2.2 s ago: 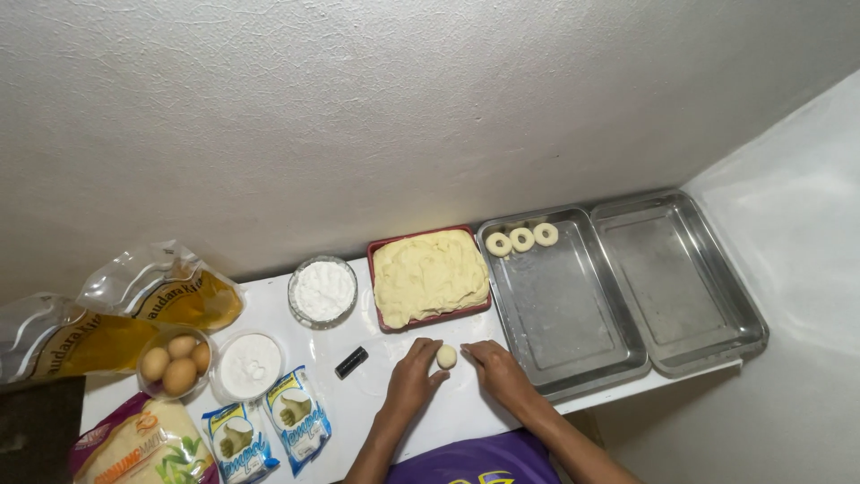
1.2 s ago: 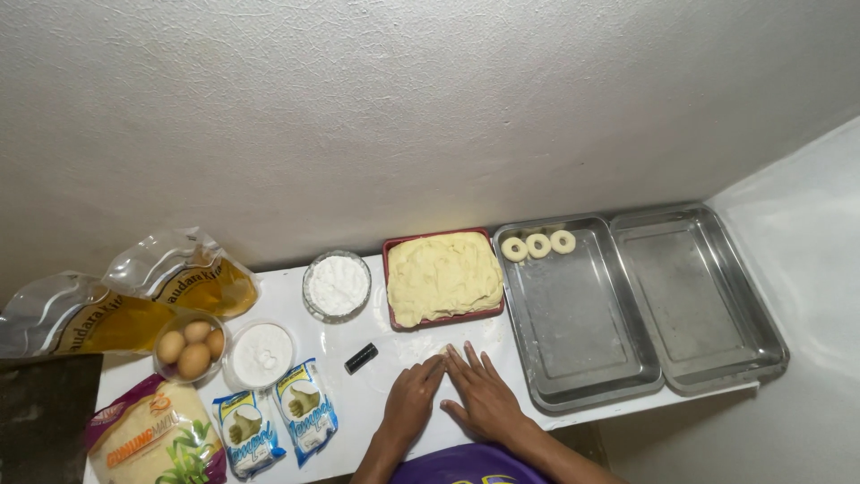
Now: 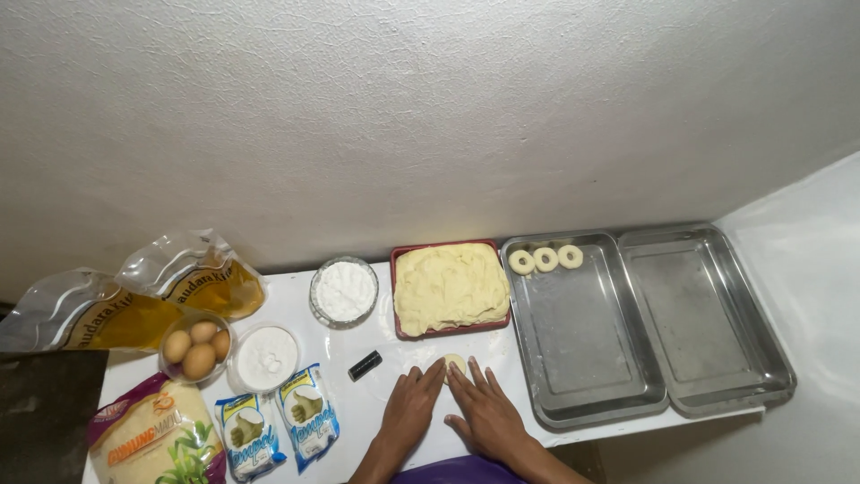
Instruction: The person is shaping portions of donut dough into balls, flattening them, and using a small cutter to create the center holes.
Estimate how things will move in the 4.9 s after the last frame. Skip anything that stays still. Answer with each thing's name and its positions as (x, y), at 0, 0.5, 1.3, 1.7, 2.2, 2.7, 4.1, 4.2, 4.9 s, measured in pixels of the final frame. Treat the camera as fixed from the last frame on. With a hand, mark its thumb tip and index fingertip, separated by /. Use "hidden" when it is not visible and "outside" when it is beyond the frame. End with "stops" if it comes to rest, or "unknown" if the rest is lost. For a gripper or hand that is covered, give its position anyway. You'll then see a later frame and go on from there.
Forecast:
left hand: (425, 395)/(441, 366) (424, 402)/(440, 370) (439, 405)/(449, 380) (432, 399)/(449, 366) (432, 398)/(446, 370) (425, 395)/(439, 363) (432, 403)/(445, 373) (433, 403)/(444, 373) (424, 404)/(438, 371)
right hand: (448, 420)/(451, 371) (448, 406)/(453, 364) (454, 403)/(451, 364) (461, 410)/(464, 367) (460, 417)/(456, 374) (454, 414)/(451, 374) (449, 407)/(456, 361) (450, 405)/(456, 361) (452, 417)/(457, 374)

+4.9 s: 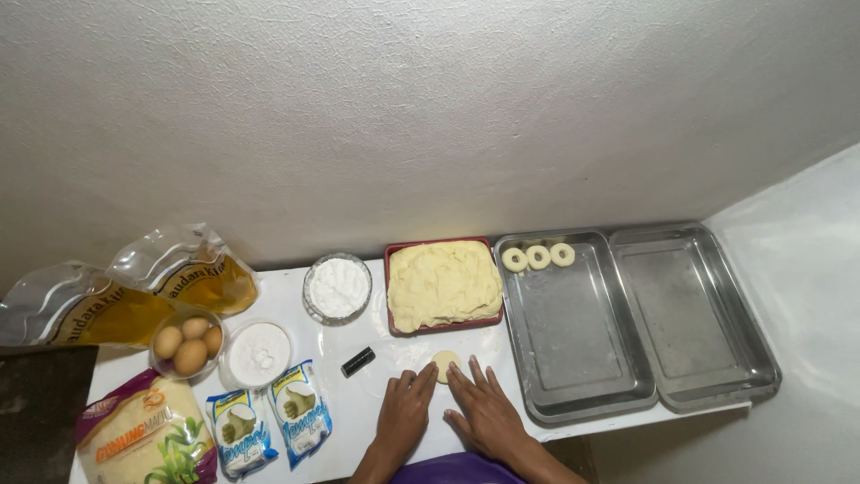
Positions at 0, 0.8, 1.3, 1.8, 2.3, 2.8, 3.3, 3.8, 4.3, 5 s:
left hand: (419, 401)/(433, 369) (424, 404)/(439, 375) (422, 404)/(437, 375) (430, 392)/(440, 361) (429, 387)/(441, 357) (435, 393)/(447, 364) (462, 408)/(456, 365) (454, 406)/(444, 363) (446, 406)/(440, 365) (424, 404)/(435, 378)
right hand: (447, 414)/(451, 372) (451, 414)/(451, 373) (448, 413)/(446, 374) (448, 397)/(450, 358) (449, 400)/(452, 363) (475, 351)/(473, 345) (470, 353)/(467, 348) (466, 356)/(463, 351) (457, 358)/(458, 351) (444, 362)/(451, 354)

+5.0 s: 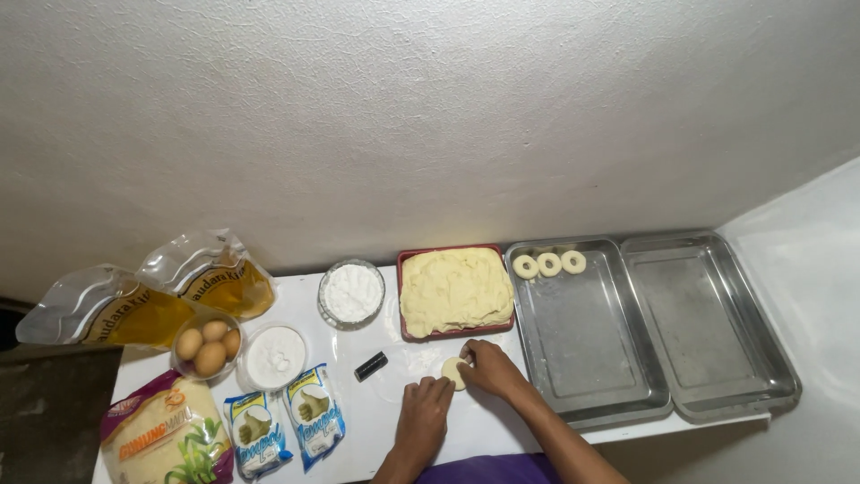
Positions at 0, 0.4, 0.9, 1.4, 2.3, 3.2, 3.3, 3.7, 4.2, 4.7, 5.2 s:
small piece of donut dough: (456, 372) (453, 377) (461, 365) (448, 367) (431, 391) (456, 376) (461, 374) (461, 373) (459, 376) (462, 372) (461, 369)
left hand: (440, 408)/(451, 382) (435, 403)/(444, 391) (403, 388)/(411, 377) (410, 390)/(417, 379) (396, 391)/(404, 378) (413, 390)/(420, 376) (423, 392)/(430, 374) (453, 393)/(454, 385) (451, 391)/(449, 377) (436, 408)/(449, 377) (435, 411)/(446, 379)
right hand: (459, 366)/(466, 358) (455, 382)/(462, 366) (464, 367)/(466, 355) (462, 378)/(462, 350) (432, 416)/(421, 389) (455, 386)/(453, 362) (467, 374)/(469, 354) (464, 380)/(477, 364) (463, 372)/(466, 362) (459, 413)/(466, 364) (447, 413)/(451, 364)

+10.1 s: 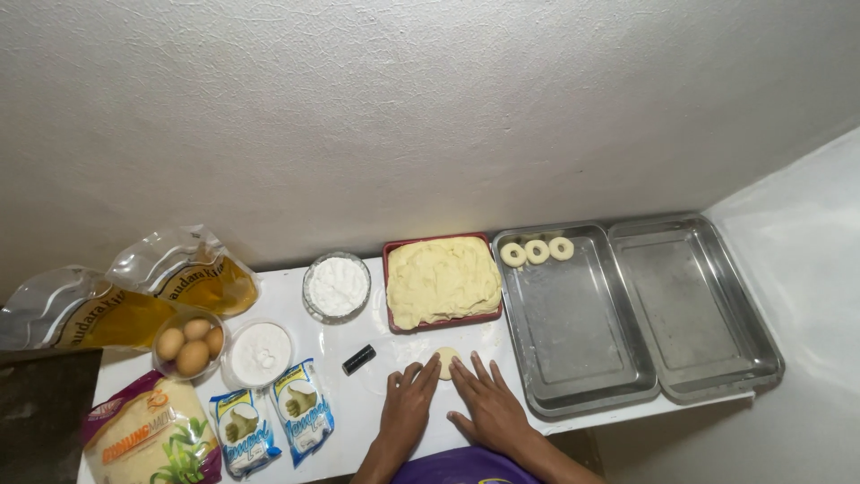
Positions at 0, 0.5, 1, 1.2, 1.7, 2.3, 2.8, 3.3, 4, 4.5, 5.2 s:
small black tube cutter: (359, 359) (359, 359) (359, 359) (359, 359) (359, 359) (359, 359) (359, 359) (359, 359) (359, 359) (370, 358) (446, 360)
left hand: (416, 397)/(434, 364) (431, 402)/(441, 366) (423, 400)/(437, 368) (423, 401)/(437, 371) (421, 401)/(437, 372) (414, 394)/(431, 368) (419, 396)/(430, 371) (438, 385)/(432, 355) (435, 386)/(424, 358) (370, 372)/(366, 351) (446, 371)/(442, 347)
right hand: (450, 417)/(454, 365) (446, 411)/(449, 360) (448, 410)/(452, 360) (454, 409)/(457, 360) (448, 414)/(450, 366) (461, 419)/(459, 369) (454, 417)/(453, 367) (464, 371)/(471, 348) (460, 365)/(460, 360) (472, 364)/(469, 364) (490, 355)/(487, 351)

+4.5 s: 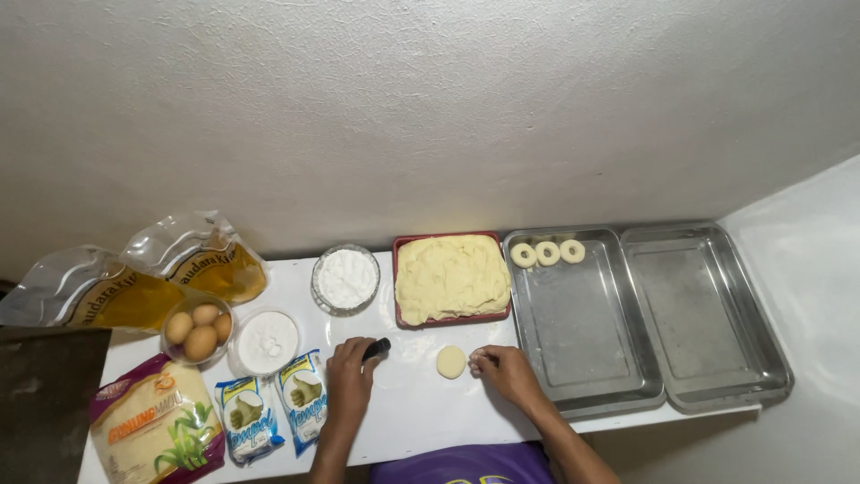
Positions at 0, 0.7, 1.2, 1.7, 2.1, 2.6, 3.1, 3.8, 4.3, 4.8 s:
small black tube cutter: (375, 348) (451, 353) (452, 358) stops
left hand: (375, 362)/(371, 341) (451, 364)/(447, 340) (448, 371)/(449, 341) (450, 373)/(449, 345) (450, 374)/(449, 343) (443, 373)/(438, 350) (445, 370)/(445, 354) (455, 374)/(447, 347) (455, 370)/(450, 352) (458, 370)/(454, 354)
right hand: (477, 358)/(473, 358) (495, 350)/(492, 346) (472, 356)/(467, 343) (464, 366)/(458, 343) (472, 359)/(462, 341) (465, 363)/(463, 347) (458, 368)/(455, 352) (462, 362)/(456, 342) (458, 369)/(452, 353) (457, 369)/(451, 353)

